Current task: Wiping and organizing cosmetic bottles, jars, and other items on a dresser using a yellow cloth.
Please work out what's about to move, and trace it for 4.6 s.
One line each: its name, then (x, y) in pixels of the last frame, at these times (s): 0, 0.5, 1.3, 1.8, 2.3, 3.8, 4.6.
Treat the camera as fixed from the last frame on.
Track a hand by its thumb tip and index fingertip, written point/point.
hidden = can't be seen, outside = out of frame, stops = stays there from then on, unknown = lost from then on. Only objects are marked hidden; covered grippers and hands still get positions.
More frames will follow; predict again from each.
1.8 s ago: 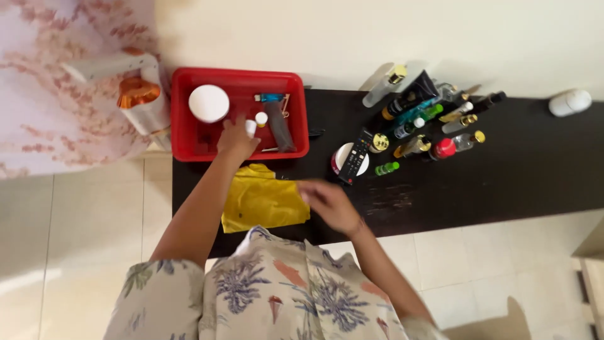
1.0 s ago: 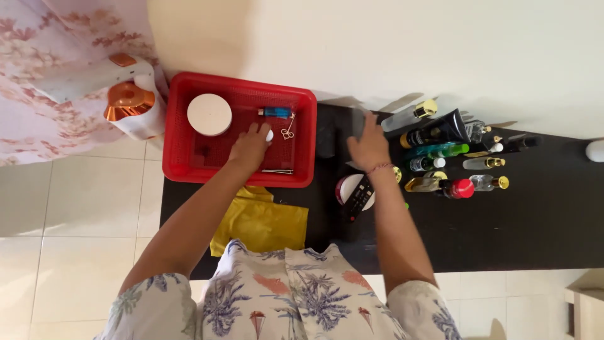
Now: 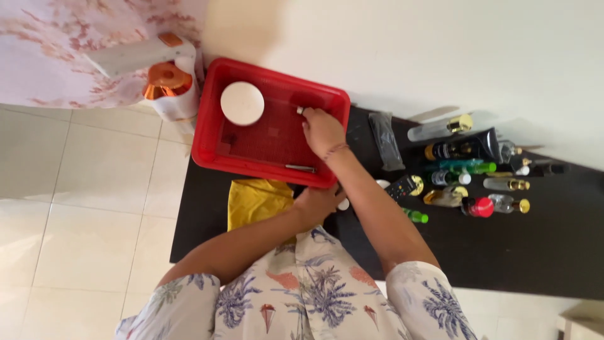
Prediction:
yellow cloth: (257, 202) (284, 218) (327, 248) (349, 257) (367, 261) (445, 267) (447, 269)
tiny white-capped jar: (343, 203) (357, 213) stops
black remote control: (399, 188) (399, 188) (399, 188) (399, 188) (399, 188) (436, 276) (417, 280)
red jar with white lid: (382, 185) (382, 185) (382, 185) (382, 185) (382, 185) (382, 185) (396, 211)
left hand: (331, 205)/(346, 184) (257, 207)/(226, 183) (323, 240)/(331, 223) (341, 241)/(343, 228) (336, 225)/(329, 208) (358, 251)/(369, 230) (372, 212)/(363, 165)
right hand: (306, 121)/(306, 117) (311, 227)/(329, 215) (344, 235)/(326, 218) (349, 242)/(340, 230) (361, 253)/(360, 242) (435, 256)/(434, 243) (425, 252)/(427, 234)

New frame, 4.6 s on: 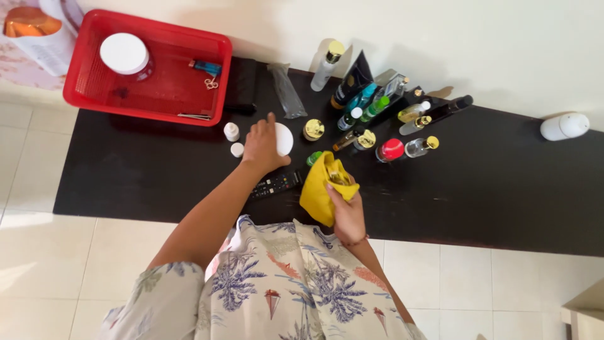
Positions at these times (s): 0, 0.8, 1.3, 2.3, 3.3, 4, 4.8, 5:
yellow cloth: (326, 187) (306, 174) (310, 198) (290, 158) (254, 189) (289, 152) (293, 160) (245, 173)
red jar with white lid: (278, 141) (288, 181) (289, 167) (258, 156) (251, 156) (242, 148) (254, 169) (245, 162)
left hand: (286, 160)/(269, 113) (307, 200)/(296, 143) (295, 198)/(267, 144) (243, 155)/(271, 142) (266, 197)/(221, 117) (260, 179)/(212, 106) (258, 193)/(252, 144) (258, 190)/(258, 164)
right hand: (328, 187)/(334, 171) (302, 187)/(317, 163) (306, 166)/(286, 159) (280, 169)/(291, 149) (237, 206)/(236, 179) (280, 148)/(286, 132) (292, 160)/(295, 132) (240, 180)/(242, 158)

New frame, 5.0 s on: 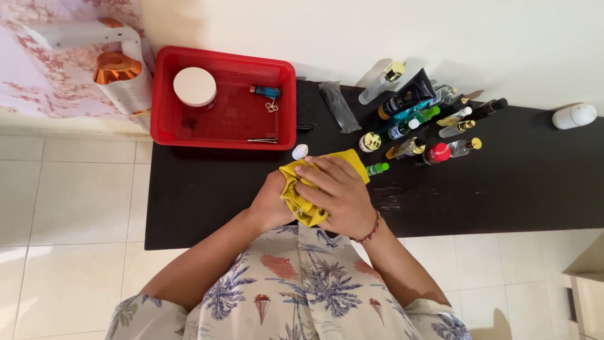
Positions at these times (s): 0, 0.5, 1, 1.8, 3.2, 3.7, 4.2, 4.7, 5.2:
yellow cloth: (316, 186) (328, 170) (300, 157) (279, 196) (417, 234) (440, 209) (435, 207) (457, 202) (414, 197)
red jar with white lid: (311, 176) (291, 159) (271, 158) (190, 79) (210, 80) stops
black rectangular perfume bottle: (452, 107) (452, 107) (452, 107) (452, 107) (452, 107) (452, 107) (430, 108) (473, 129) (401, 153)
left hand: (318, 201)/(316, 176) (311, 190)/(291, 138) (271, 151)/(268, 129) (218, 99)/(193, 52) (388, 129)/(381, 126) (441, 121)/(437, 115) (429, 108)/(433, 107) (477, 128)/(484, 97) (393, 127)/(407, 126)
right hand: (312, 193)/(314, 172) (330, 158)/(314, 146) (295, 159)/(298, 137) (279, 196)/(277, 179) (426, 228)/(421, 222) (443, 205)/(448, 204) (439, 204)/(442, 202) (466, 198)/(469, 191) (399, 207)/(413, 189)

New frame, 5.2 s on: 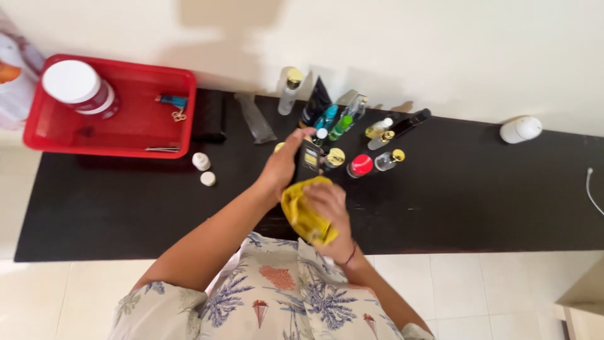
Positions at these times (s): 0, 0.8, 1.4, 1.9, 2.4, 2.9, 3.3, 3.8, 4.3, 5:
yellow cloth: (308, 210) (276, 214) (232, 179) (209, 208) (233, 168) (239, 175) (205, 218) (204, 200) (209, 200) (224, 186)
black rectangular perfume bottle: (310, 162) (263, 176) (231, 200) (223, 162) (222, 212) (218, 210) (213, 166) (207, 157) (199, 162) (176, 120)
left hand: (299, 134)/(317, 133) (254, 142)/(272, 129) (233, 154)/(260, 153) (212, 141)/(241, 137) (234, 216)/(248, 201) (232, 201)/(247, 190) (194, 136)/(234, 145) (177, 128)/(207, 123) (160, 127)/(194, 121) (197, 125)/(177, 91)
right hand: (294, 221)/(303, 201) (262, 222)/(267, 215) (226, 181)/(239, 154) (196, 216)/(198, 200) (219, 182)/(217, 170) (220, 177)/(224, 159) (195, 227)/(200, 209) (194, 213)/(185, 199) (194, 208)/(200, 193) (231, 166)/(210, 165)

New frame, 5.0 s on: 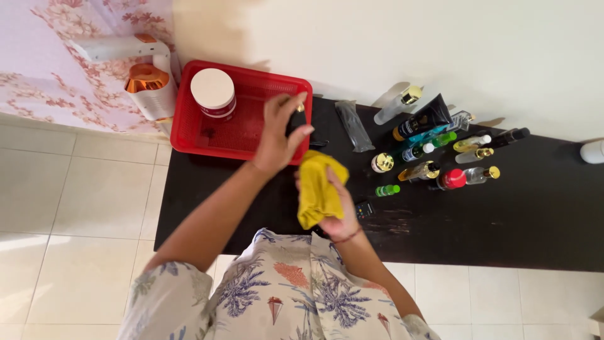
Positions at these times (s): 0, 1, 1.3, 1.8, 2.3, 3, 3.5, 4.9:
yellow cloth: (320, 189) (381, 222) (389, 228) (435, 230) (430, 225) (469, 191) (371, 196) (369, 183)
black rectangular perfume bottle: (297, 125) (237, 93) (231, 93) (243, 90) stops
clear rectangular perfume bottle: (460, 121) (460, 121) (460, 121) (460, 121) (433, 116) (430, 159) (358, 190) (333, 202)
left hand: (312, 129)/(302, 96) (237, 101)/(247, 69) (236, 98)/(232, 54) (454, 150)/(458, 128) (433, 121)/(437, 114) (426, 129)/(424, 110) (356, 150)/(369, 142) (334, 171)/(348, 163)
right hand: (329, 171)/(307, 167) (394, 209)/(376, 202) (403, 215)/(384, 209) (442, 222)/(441, 218) (435, 219)/(433, 215) (486, 186)/(482, 172) (358, 211)/(365, 191) (355, 185)/(365, 175)

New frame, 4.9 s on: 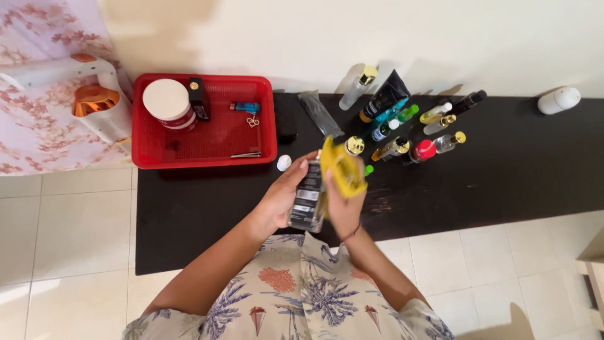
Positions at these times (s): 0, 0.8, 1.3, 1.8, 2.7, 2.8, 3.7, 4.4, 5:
yellow cloth: (342, 170) (333, 183) (312, 198) (320, 169) (313, 203) (343, 184) (328, 173) (313, 173) (327, 194)
clear rectangular perfume bottle: (309, 195) (300, 201) (302, 190) (303, 197) (292, 158) (291, 163) (300, 198) (290, 168) (244, 95)
left hand: (306, 163)/(319, 154) (306, 186)/(313, 166) (293, 159)/(308, 145) (300, 157)/(320, 155) (256, 131)/(286, 139) (253, 134)/(287, 136) (290, 167)/(306, 182) (293, 162)/(280, 133) (255, 115)/(251, 74)
right hand: (328, 174)/(337, 162) (319, 182)/(322, 168) (297, 218)/(302, 195) (310, 173)/(320, 157) (303, 207)/(309, 199) (331, 183)/(343, 170) (318, 172)/(327, 154) (308, 164)/(301, 152) (327, 181)/(317, 176)

